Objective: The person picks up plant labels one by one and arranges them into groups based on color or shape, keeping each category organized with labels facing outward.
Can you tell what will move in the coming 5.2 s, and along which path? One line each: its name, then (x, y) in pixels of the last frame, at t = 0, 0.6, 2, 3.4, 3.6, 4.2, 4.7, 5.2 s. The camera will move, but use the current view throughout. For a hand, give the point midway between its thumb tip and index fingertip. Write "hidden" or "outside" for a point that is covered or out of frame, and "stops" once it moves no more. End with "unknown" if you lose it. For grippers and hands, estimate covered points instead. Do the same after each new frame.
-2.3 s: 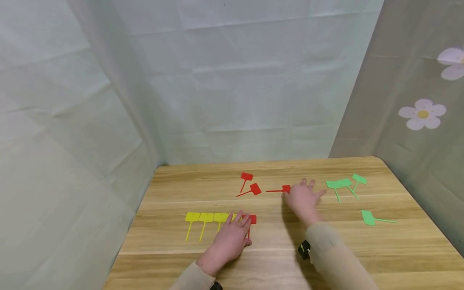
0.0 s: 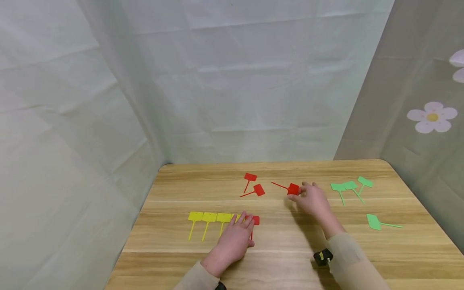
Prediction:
red plant label: (290, 188) (275, 215) (267, 225) stops
right hand: (285, 198) (276, 214) (265, 218) (265, 219) (265, 219) (256, 191) (252, 188) (251, 188)

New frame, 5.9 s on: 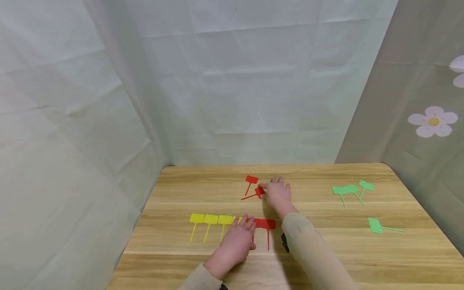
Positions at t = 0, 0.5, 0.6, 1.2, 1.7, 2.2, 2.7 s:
red plant label: (257, 193) (257, 193) (257, 193) (257, 192) (261, 193) (264, 192) (275, 183)
right hand: (253, 191) (253, 191) (253, 191) (254, 191) (258, 193) (259, 197) (269, 191)

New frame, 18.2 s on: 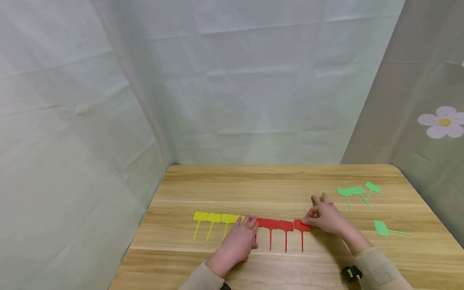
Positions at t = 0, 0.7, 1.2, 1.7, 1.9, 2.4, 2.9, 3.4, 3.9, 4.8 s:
right hand: (298, 224) (297, 225) (296, 223) (294, 221) (293, 220) (293, 221) (294, 220) (295, 219) (300, 215) (304, 215)

